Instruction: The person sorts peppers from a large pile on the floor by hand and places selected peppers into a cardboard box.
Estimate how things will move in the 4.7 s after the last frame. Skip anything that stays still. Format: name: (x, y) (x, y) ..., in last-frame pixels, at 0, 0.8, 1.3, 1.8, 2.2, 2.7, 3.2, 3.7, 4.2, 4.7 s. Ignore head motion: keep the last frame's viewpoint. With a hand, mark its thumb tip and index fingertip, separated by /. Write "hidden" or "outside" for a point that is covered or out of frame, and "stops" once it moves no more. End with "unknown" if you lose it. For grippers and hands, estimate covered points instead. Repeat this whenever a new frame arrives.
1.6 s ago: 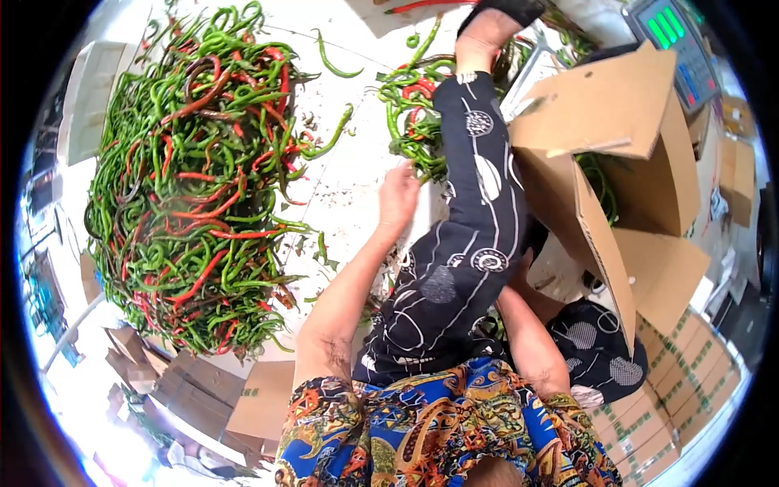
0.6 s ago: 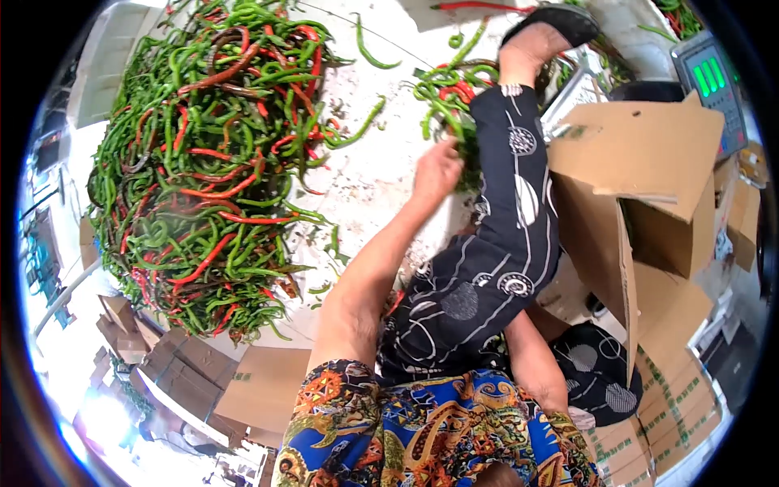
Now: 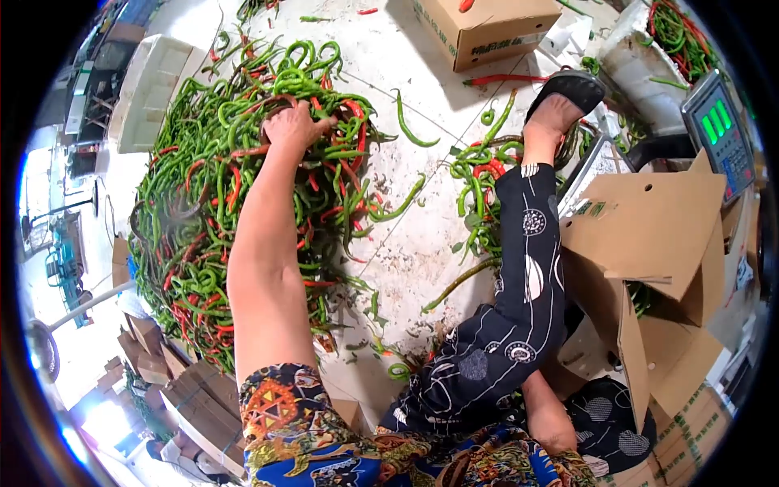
reddish-brown long pepper: (258, 150) (264, 155) (312, 202) (346, 255) (340, 255) (330, 256) (370, 349) (591, 224) hidden hidden
long curved red pepper: (362, 131) (362, 131) (379, 171) (438, 224) stops
left hand: (336, 122)/(303, 113) (341, 145)/(334, 114) (378, 247)/(388, 218) (382, 322)/(405, 307) (375, 237)/(364, 215) (336, 271)/(331, 246) (347, 324)/(352, 288) (586, 156)/(581, 146) (422, 157)/(405, 137) (287, 264)/(290, 233)
right hand: (490, 294)/(487, 281) (456, 277)/(448, 265) (469, 249)/(470, 236) (472, 289)/(473, 280) (511, 291)/(514, 283) (548, 333)/(547, 324) (520, 376)/(517, 365) (506, 370)/(501, 360) (521, 346)/(516, 339) (517, 361)/(514, 351)

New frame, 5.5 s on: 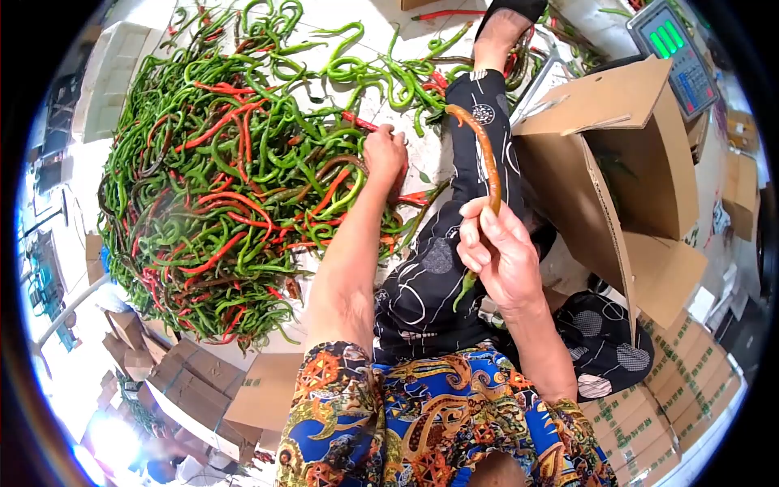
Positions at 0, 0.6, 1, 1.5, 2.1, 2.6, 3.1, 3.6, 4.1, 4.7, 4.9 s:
bunch of red, orange and green peppers: (492, 177) (505, 199) (472, 227) (444, 218) (429, 195) (447, 205) (474, 235) (450, 227) (470, 240) (434, 270) (416, 277)
long curved red pepper: (375, 129) (343, 197) (460, 210) (453, 215) (436, 206) (460, 203) hidden hidden hidden hidden hidden
left hand: (404, 135)/(391, 127) (326, 185)/(341, 144) (442, 268)/(444, 240) (293, 186)/(284, 169) (291, 203)/(282, 196) (375, 283)/(369, 272) (312, 202)/(311, 182) (306, 216)/(311, 210) (376, 276)/(380, 264) (305, 194)/(302, 189) (245, 230)/(245, 216)
right hand: (493, 210)/(468, 211) (499, 219)/(478, 213) (474, 268)/(448, 231) (434, 226)/(427, 231) (416, 200)/(407, 204) (441, 222)/(429, 226) (472, 266)/(446, 243) (439, 240)/(422, 227) (477, 262)/(454, 253) (427, 350)/(415, 314) (402, 351)/(398, 318)

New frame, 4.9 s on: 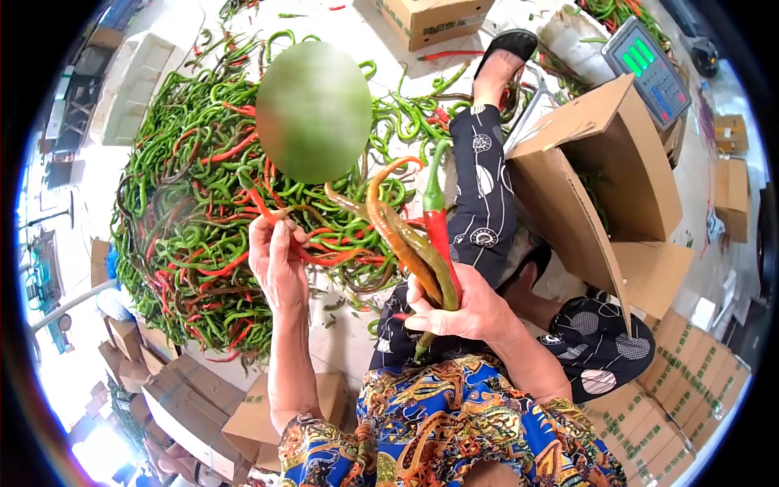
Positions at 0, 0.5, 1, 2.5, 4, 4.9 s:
bunch of red, orange and green peppers: (428, 258) (431, 273) (445, 273) (501, 288) (480, 262) (440, 265)
slender orange-red pepper: hidden hidden hidden hidden (287, 249) (429, 250)
left hand: (279, 223)/(279, 213) (302, 247)/(320, 218) (323, 281)/(337, 230) (364, 184)/(366, 185) (217, 216)/(214, 196) (424, 141)/(419, 145)
right hand: (417, 323)/(413, 296) (404, 323)/(406, 293) (422, 325)/(412, 294) (525, 265)/(497, 266) (483, 273)/(463, 255) (434, 274)/(406, 239)

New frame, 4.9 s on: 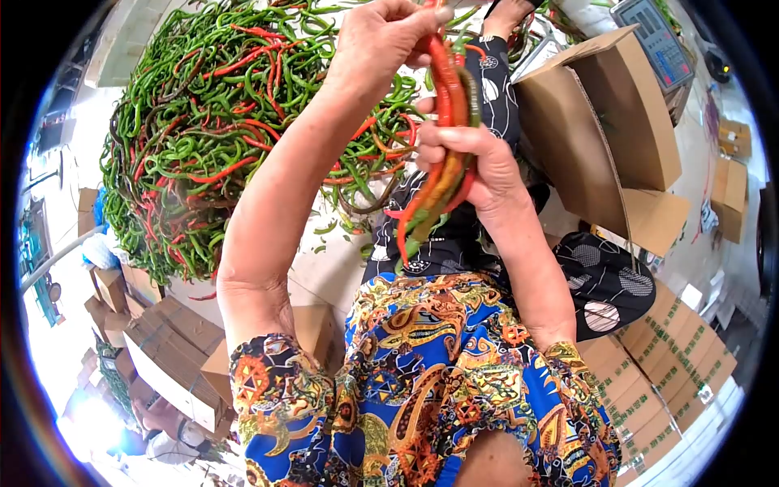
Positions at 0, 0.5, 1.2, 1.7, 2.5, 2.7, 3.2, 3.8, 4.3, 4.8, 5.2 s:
bunch of red, orange and green peppers: (453, 131) (496, 117) (473, 119) (506, 115) (584, 101) (479, 41) (123, 338) (280, 373) hidden hidden hidden
slender orange-red pepper: (443, 116) (487, 100) (432, 90) (345, 105) hidden hidden hidden hidden (443, 52) stops
bunch of red and green peppers: hidden hidden hidden hidden hidden hidden hidden hidden (360, 127) (371, 128) (401, 125)
left hand: (445, 13)/(437, 24) (413, 157)/(422, 156) (455, 133)/(406, 69) (379, 18)/(388, 19) outside (518, 62)/(494, 37) (100, 322)/(103, 295) (248, 377)/(247, 383) (333, 161)/(325, 147) (366, 140)/(364, 126) (361, 116)/(358, 112)
right hand: (449, 131)/(418, 106) (503, 138)/(478, 104) (431, 173)/(432, 122) (475, 146)/(472, 118) (554, 120)/(556, 95) (438, 106)/(463, 56) (395, 179)/(386, 161) (413, 165)/(406, 154) (462, 120)/(454, 112) (423, 118)/(415, 115) (433, 119)/(423, 114)

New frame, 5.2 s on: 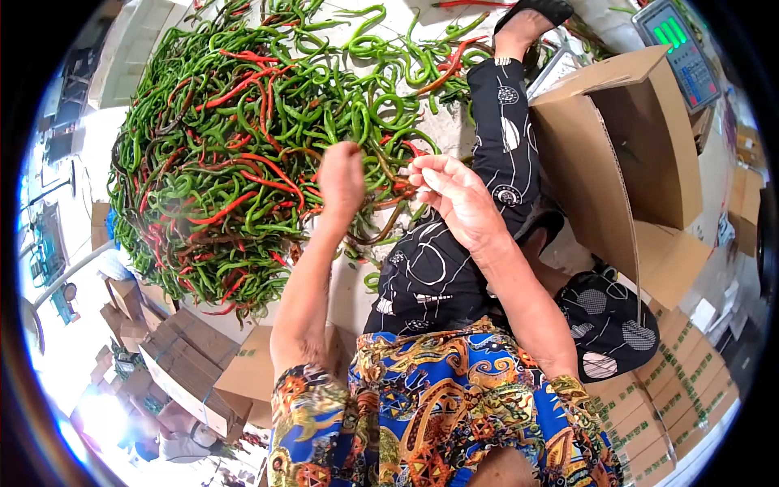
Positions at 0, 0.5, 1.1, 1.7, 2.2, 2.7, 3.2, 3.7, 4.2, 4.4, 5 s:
bunch of red and green peppers: (399, 166) (459, 178) (458, 171) (446, 172) (406, 169) (409, 172) (500, 169) (543, 194) (524, 188) (518, 189) (472, 172)
left hand: (358, 154)/(354, 149) (394, 201)/(395, 185) (378, 164)/(371, 163) (347, 183)/(346, 179) (362, 171)/(379, 167) (381, 147)/(397, 134) (376, 175)/(380, 166) (403, 187)/(402, 179) (408, 188)/(409, 185) (384, 171)/(382, 165) (463, 155)/(470, 151)
right hand: (430, 170)/(419, 163) (478, 151)/(461, 154) (466, 142)/(452, 144) (443, 149)/(435, 147) (391, 171)/(384, 165) (406, 142)/(399, 143) (482, 168)/(480, 163) (545, 228)/(529, 216) (526, 208)/(512, 203) (508, 200)/(487, 182) (451, 182)/(450, 155)

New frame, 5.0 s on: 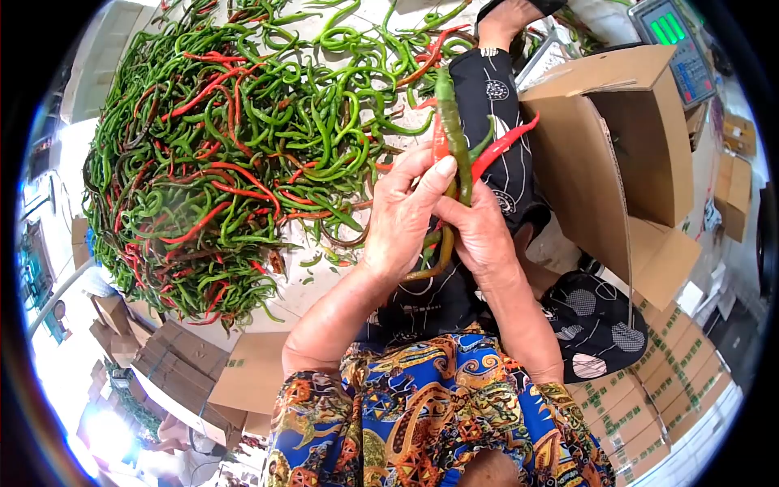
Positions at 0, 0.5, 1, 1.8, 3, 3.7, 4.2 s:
bunch of red and green peppers: (455, 183) (513, 199) (469, 199) (492, 203) (504, 215) (468, 200) (521, 189)
small curved orange pepper: hidden hidden hidden hidden hidden (331, 168) (358, 142)
left hand: (445, 165)/(453, 158) (402, 156)/(404, 149) (424, 208)/(419, 192) (353, 100)/(351, 94) (391, 173)/(387, 173) (298, 140)/(319, 151) (346, 131)/(360, 137)
right hand: (432, 193)/(431, 161) (507, 200)/(487, 182) (449, 196)/(441, 172) (486, 203)/(466, 184) (499, 225)/(482, 193) (463, 193)/(447, 169) (505, 228)/(483, 176)

